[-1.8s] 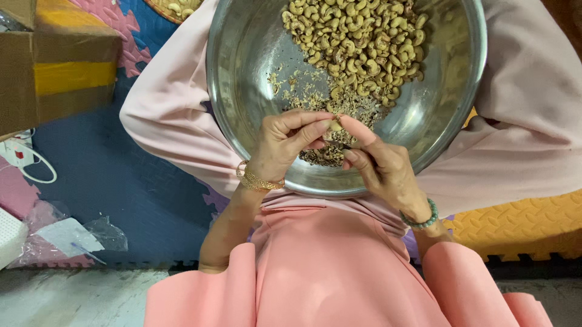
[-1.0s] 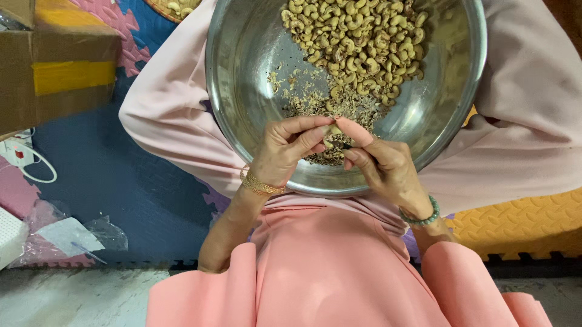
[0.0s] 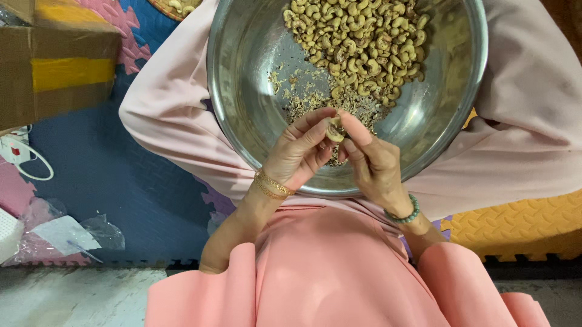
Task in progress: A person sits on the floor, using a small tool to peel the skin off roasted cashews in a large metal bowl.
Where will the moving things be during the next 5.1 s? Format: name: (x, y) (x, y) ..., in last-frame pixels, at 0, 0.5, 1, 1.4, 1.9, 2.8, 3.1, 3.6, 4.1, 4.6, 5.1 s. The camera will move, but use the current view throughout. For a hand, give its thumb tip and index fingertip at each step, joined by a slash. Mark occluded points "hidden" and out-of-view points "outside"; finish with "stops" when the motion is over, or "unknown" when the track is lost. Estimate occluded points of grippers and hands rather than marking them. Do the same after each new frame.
cashew nut: (334, 130) (328, 120) (327, 120) (326, 118) (324, 115) (330, 123) (328, 122) (328, 128) (327, 129) (332, 122) (333, 117)
left hand: (325, 126)/(333, 112) (319, 123)/(326, 100) (320, 123)/(324, 99) (321, 125)/(320, 101) (321, 122)/(317, 100) (319, 120)/(330, 102) (320, 118)/(332, 103) (321, 121)/(331, 112) (320, 124)/(329, 112) (323, 120)/(328, 101) (322, 116)/(330, 97)
right hand: (347, 141)/(342, 113) (352, 141)/(340, 117) (352, 145)/(337, 123) (351, 142)/(337, 118) (344, 141)/(334, 115) (354, 146)/(342, 116) (355, 147)/(338, 124) (353, 148)/(341, 137) (350, 146)/(338, 133) (349, 137)/(339, 111) (358, 141)/(348, 113)

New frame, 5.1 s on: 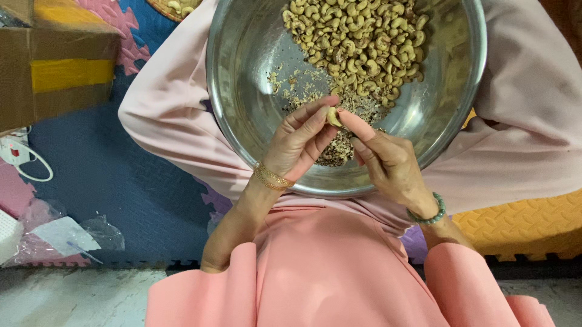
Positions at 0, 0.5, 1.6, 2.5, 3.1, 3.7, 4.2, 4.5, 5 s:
right hand: (357, 141)/(347, 113) (356, 145)/(341, 118) (356, 145)/(344, 121) (359, 139)/(345, 114) (352, 143)/(340, 119) (352, 136)/(339, 108) (361, 133)/(358, 97) (353, 132)/(342, 97) (358, 134)/(347, 105)

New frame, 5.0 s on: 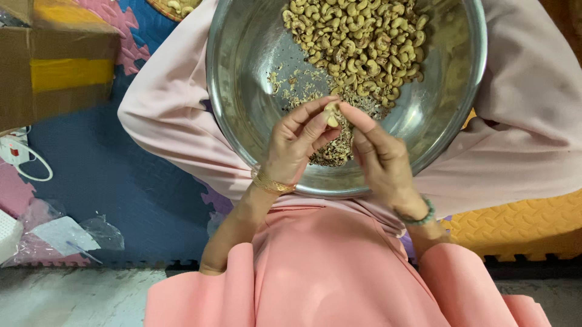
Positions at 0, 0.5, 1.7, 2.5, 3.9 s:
cashew nut: (331, 114) (334, 112) (321, 106) (325, 114) (325, 112)
small metal peeling knife: (350, 127) (355, 128) (344, 133) (345, 134) (339, 130)
right hand: (359, 134)/(347, 106) (362, 135)/(348, 108) (353, 141)/(340, 117) (356, 141)/(342, 117) (348, 135)/(336, 111)

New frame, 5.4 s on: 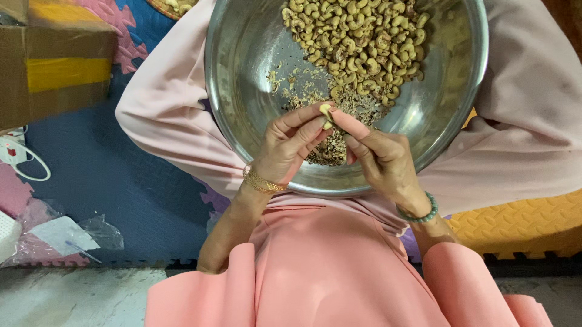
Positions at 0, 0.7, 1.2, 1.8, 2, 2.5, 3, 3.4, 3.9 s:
cashew nut: (326, 115) (328, 120) (321, 119) (314, 119) (316, 121) (315, 124) (322, 121) stops
small metal peeling knife: (341, 131) (355, 130) (354, 130) (346, 132) (343, 136) (336, 148) (336, 137) (335, 138) (342, 133)
left hand: (320, 124)/(325, 101) (321, 127)/(327, 102) (319, 126)/(325, 101) (307, 121)/(313, 101) (309, 120)/(317, 100) (307, 120)/(315, 106) (312, 121)/(320, 106) stops
right hand: (348, 138)/(335, 112) (361, 129)/(345, 105) (362, 134)/(348, 112) (356, 138)/(342, 116) (353, 142)/(339, 120) (342, 153)/(327, 131) (346, 144)/(338, 109) (346, 143)/(337, 108) (348, 139)/(339, 106)

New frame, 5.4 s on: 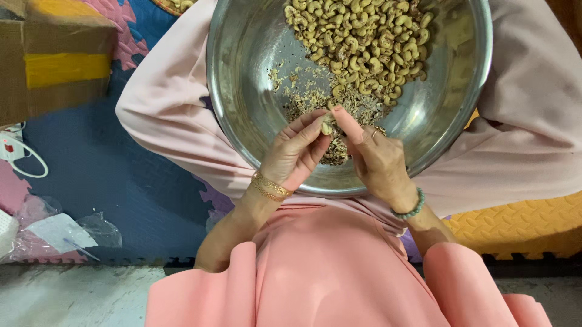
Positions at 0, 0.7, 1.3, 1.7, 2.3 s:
cashew nut: (327, 124) (332, 137) (331, 139) (334, 143) (332, 135)
small metal peeling knife: (341, 134) (352, 135) (351, 137) (349, 145) (362, 153)
left hand: (318, 125)/(324, 114) (325, 131)/(333, 118) (326, 133)/(334, 122) (327, 137)/(335, 126) (325, 130)/(334, 119)
right hand: (346, 136)/(336, 110) (365, 140)/(342, 114) (363, 141)/(342, 118) (358, 149)/(338, 124) (369, 161)/(357, 134)

